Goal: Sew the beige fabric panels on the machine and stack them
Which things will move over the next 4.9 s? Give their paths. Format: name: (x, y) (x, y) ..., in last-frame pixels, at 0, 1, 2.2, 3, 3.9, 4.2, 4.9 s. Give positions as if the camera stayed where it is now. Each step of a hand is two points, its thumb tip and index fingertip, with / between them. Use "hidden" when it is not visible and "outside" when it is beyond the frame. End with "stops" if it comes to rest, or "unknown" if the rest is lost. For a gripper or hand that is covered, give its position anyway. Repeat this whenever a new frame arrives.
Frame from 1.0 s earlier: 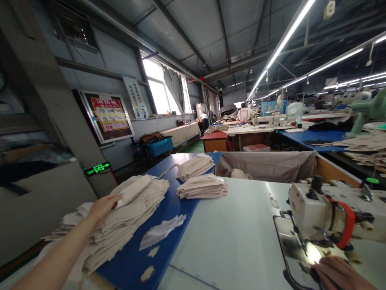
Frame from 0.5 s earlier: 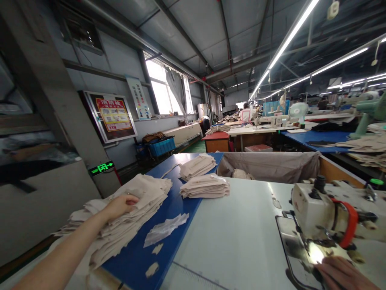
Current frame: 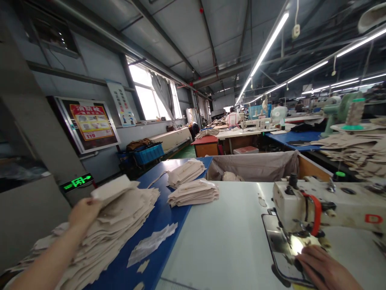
beige zippered fabric panel: (112, 191) (231, 261) (241, 261) (241, 261) (241, 261) (241, 261) (241, 258)
small white label: hidden hidden hidden hidden (157, 236) (178, 225) (227, 232)
left hand: (96, 193)/(99, 198) outside/(272, 281) (174, 231)/(175, 224) (161, 233)/(163, 238) (157, 235)/(159, 239) (196, 236)/(197, 233) (270, 254)/(277, 260)
right hand: (302, 264)/(296, 261) (303, 255)/(302, 266) (300, 285)/(292, 285) (301, 287)/(294, 284) (300, 284)/(292, 282) (299, 278)/(292, 281) (296, 275)/(294, 278)

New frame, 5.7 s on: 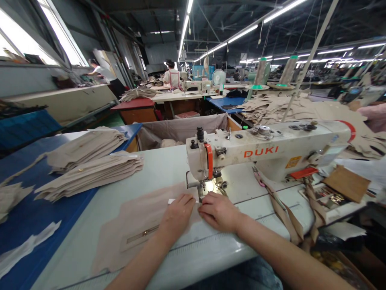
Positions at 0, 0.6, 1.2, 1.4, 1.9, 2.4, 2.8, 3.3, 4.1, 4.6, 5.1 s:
beige zippered fabric panel: (148, 228) (147, 228) (147, 228) (147, 228) (148, 228) (155, 222) (157, 216) (152, 228) (157, 215) (158, 210) (157, 211)
small white label: (173, 201) (172, 203) (172, 203) (172, 203) (172, 205) (179, 202) (181, 198) (177, 207) (180, 197) stops
left hand: (189, 205)/(195, 206) (189, 206)/(197, 205) (189, 205)/(196, 204) (189, 205)/(197, 204) (192, 211)/(197, 202) (199, 212)/(203, 199) (200, 207)/(204, 195) (198, 218)/(203, 203) (200, 207)/(204, 194) (200, 204)/(205, 192) (200, 203)/(205, 193)
right hand: (201, 213)/(200, 216) (201, 213)/(200, 216) (201, 213)/(200, 216) (201, 213)/(200, 216) (201, 208)/(198, 206) (206, 202)/(205, 203) (207, 198)/(206, 199) (205, 200)/(203, 201) (207, 197)/(206, 200) stops

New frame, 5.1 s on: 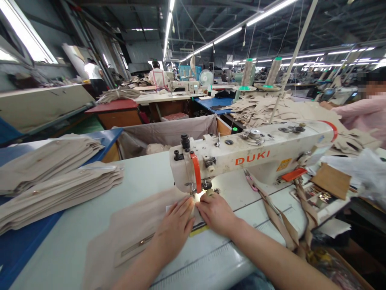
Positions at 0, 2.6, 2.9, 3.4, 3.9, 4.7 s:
beige zippered fabric panel: (139, 235) (47, 195) stops
beige zippered fabric panel: hidden hidden hidden (116, 273) (116, 274) (135, 264)
right hand: (198, 208)/(199, 212) (197, 222)/(193, 220) (198, 219)/(194, 221) (199, 214)/(194, 221) (197, 216)/(194, 219) (194, 233)/(189, 234)

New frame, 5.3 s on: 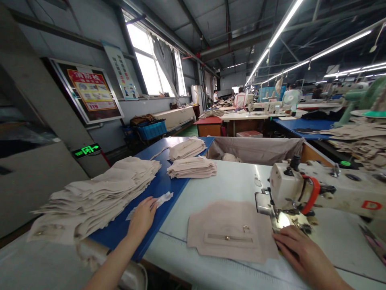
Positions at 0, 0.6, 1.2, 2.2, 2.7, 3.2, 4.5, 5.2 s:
beige zippered fabric panel: (230, 230) (230, 230) (230, 230) (230, 230) (225, 226) stops
small white label: hidden hidden (155, 201) (151, 201) (250, 218) hidden (243, 215) (243, 215)
left hand: (156, 203)/(157, 202) (156, 204)/(159, 206) (153, 202)/(155, 206) (150, 201)/(151, 204) (243, 218)/(245, 219) (256, 223)/(262, 227) (260, 225)/(268, 229) (260, 225)/(267, 228)
right hand: (277, 244)/(269, 238) (278, 245)/(272, 239) (277, 244)/(271, 239) (278, 240)/(271, 241) (286, 236)/(278, 237) (278, 242)/(275, 243) stops

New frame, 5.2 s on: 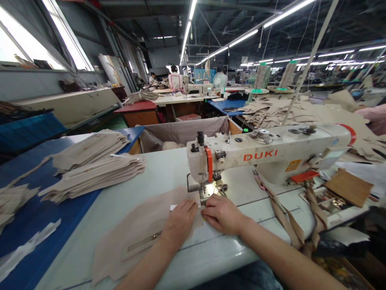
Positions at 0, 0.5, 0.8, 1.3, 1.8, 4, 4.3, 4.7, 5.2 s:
beige zippered fabric panel: (148, 234) (148, 233) (149, 233) (155, 226) (159, 217) (124, 248) (54, 150) (91, 171) (90, 175)
small white label: (174, 208) (174, 209) (174, 209) (180, 205) (183, 198) hidden hidden hidden hidden
left hand: (191, 209)/(198, 208) (191, 210)/(198, 210) (193, 214)/(201, 207) (198, 211)/(204, 202) (202, 203)/(206, 196) (95, 267)/(117, 243) (60, 156)/(70, 148) (87, 184)/(86, 173) outside
right hand: (204, 216)/(203, 219) (205, 214)/(203, 215) (203, 212)/(201, 210) (206, 205)/(205, 207) (208, 199)/(207, 201) (208, 205)/(205, 208) (209, 204)/(205, 207) (208, 207)/(204, 207) (207, 213)/(205, 208)

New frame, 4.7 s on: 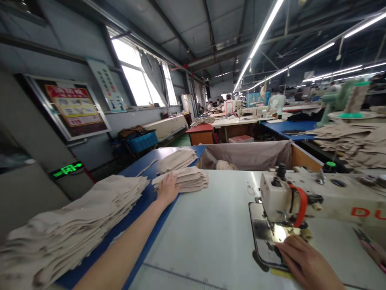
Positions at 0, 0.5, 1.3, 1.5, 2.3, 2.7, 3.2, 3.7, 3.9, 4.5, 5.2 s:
beige zippered fabric panel: (100, 196) (86, 204) (83, 206) (82, 207) (42, 194) (181, 261) (211, 261) (223, 251) stops
left hand: (176, 184)/(176, 176) (79, 218)/(79, 222) unknown
right hand: (281, 251)/(274, 249) (281, 259)/(275, 250) (283, 259)/(277, 250) (282, 260)/(278, 250) (282, 261)/(276, 251) (280, 251)/(275, 248) (281, 246)/(277, 249) (274, 267)/(270, 271) stops

